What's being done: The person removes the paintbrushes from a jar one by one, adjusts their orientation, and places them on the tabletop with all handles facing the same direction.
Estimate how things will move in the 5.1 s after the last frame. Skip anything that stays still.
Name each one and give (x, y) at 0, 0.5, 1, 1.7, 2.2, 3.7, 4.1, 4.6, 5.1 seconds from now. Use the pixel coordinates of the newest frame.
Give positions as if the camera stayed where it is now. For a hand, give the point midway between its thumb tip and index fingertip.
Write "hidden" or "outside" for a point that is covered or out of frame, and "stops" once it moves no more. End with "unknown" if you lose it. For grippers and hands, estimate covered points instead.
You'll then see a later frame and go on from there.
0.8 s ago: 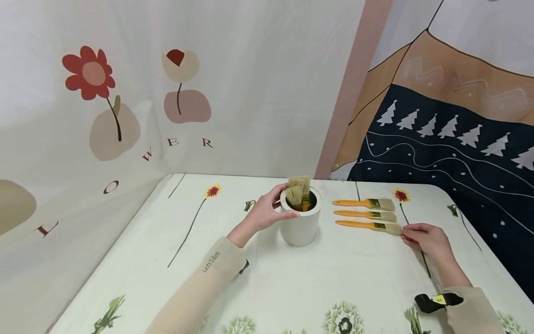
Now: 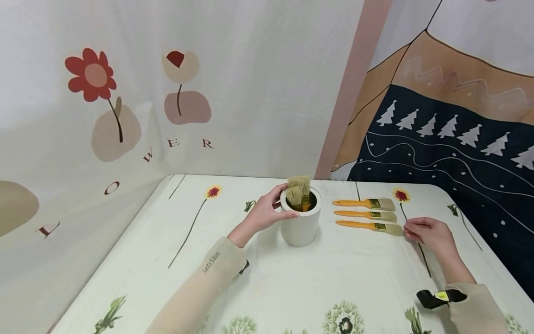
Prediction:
right hand: (401, 225) (396, 221) (386, 216) (364, 202) (342, 192) (304, 178) (297, 179) (300, 179) (307, 174)

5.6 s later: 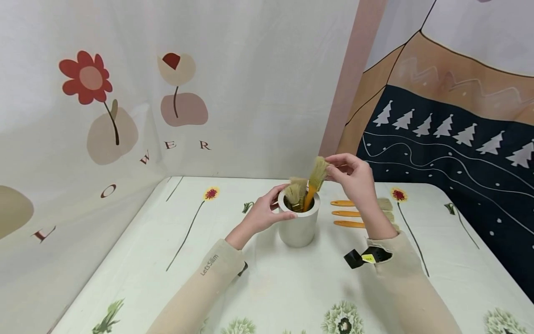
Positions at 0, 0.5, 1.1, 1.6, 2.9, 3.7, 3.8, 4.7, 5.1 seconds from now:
medium orange-handled paintbrush: (315, 185) (334, 176) (366, 179) (375, 197) (368, 228) (369, 238) (369, 238) (360, 239) (360, 239)
right hand: (320, 163) (353, 158) (397, 166) (405, 187) (398, 234) (399, 247) (400, 247) (389, 213) (370, 196)

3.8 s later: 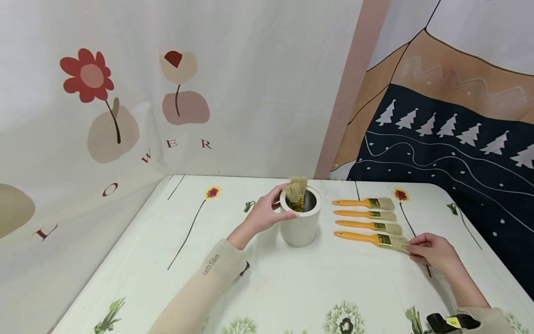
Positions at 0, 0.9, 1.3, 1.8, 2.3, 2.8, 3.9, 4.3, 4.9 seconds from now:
right hand: (402, 248) (391, 213) (373, 196) (341, 182) (317, 178) (298, 178) (295, 182) (301, 182) (316, 180)

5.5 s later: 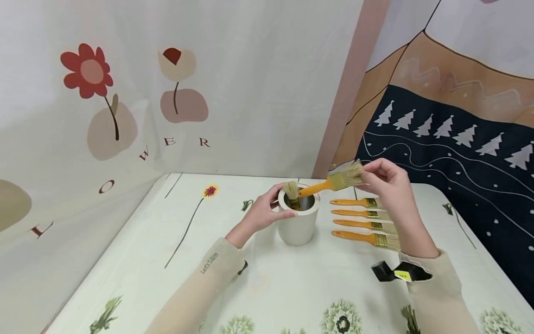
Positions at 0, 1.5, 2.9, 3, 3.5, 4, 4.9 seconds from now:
wide orange-handled paintbrush: (332, 183) (373, 233) (372, 254) (366, 254) stops
right hand: (353, 171) (408, 228) (402, 258) (403, 257) (406, 243) (390, 223) (339, 190)

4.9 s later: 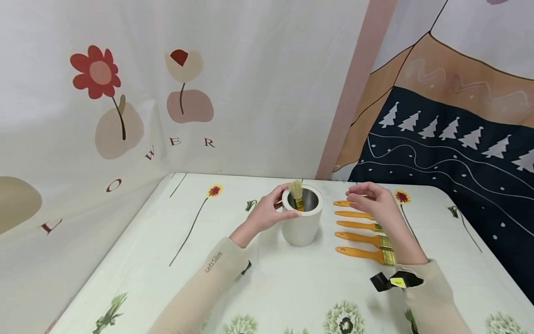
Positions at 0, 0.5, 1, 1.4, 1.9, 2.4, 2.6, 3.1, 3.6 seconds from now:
wide orange-handled paintbrush: (298, 197) (298, 197) (298, 197) (295, 196) (294, 197) (308, 194) (319, 190) (361, 196) (374, 251)
right hand: (343, 191) (314, 180) (291, 181) (288, 187) (289, 191) (307, 178) (329, 173) (393, 193) (405, 250)

